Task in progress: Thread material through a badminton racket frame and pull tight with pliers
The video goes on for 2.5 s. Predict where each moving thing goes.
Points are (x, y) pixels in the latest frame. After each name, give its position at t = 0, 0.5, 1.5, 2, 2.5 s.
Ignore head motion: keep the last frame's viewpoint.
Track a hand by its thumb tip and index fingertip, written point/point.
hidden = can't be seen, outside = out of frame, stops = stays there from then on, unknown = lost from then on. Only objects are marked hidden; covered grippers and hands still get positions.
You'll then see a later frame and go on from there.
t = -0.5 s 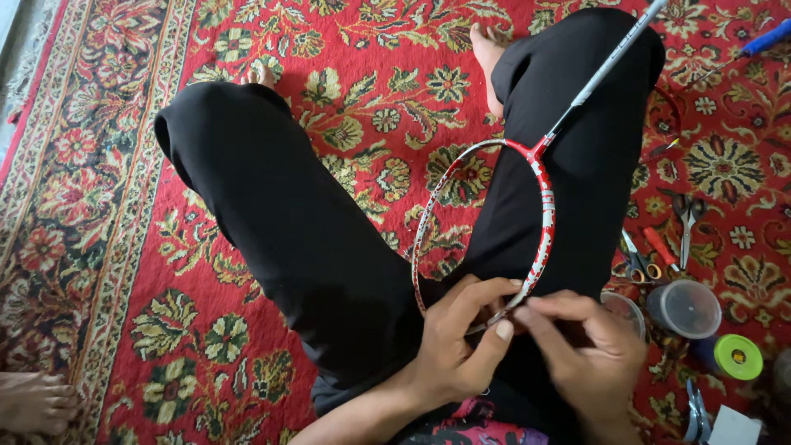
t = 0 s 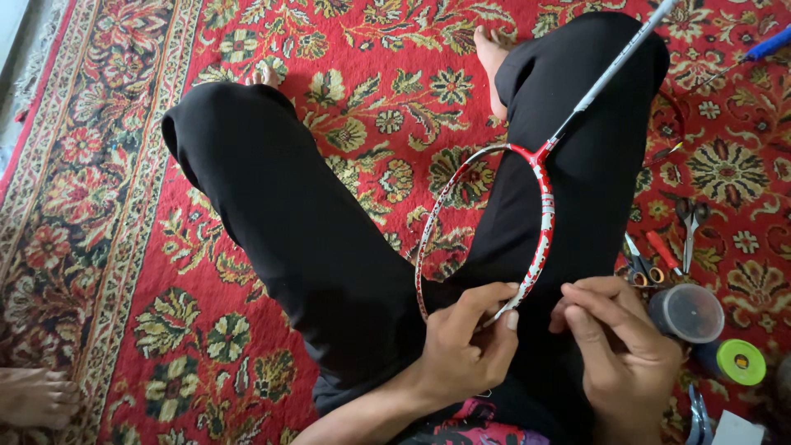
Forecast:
red and white badminton racket frame: (536, 159) (539, 158) (541, 159) (533, 156) (553, 137)
left hand: (513, 313)/(512, 288) (518, 335)/(529, 291) (514, 335)/(528, 291) (510, 319)/(511, 289) (539, 314)/(533, 269)
right hand: (568, 304)/(560, 290) (547, 338)/(569, 302) (527, 330)/(546, 293) (625, 307)/(615, 296) (598, 315)/(604, 307)

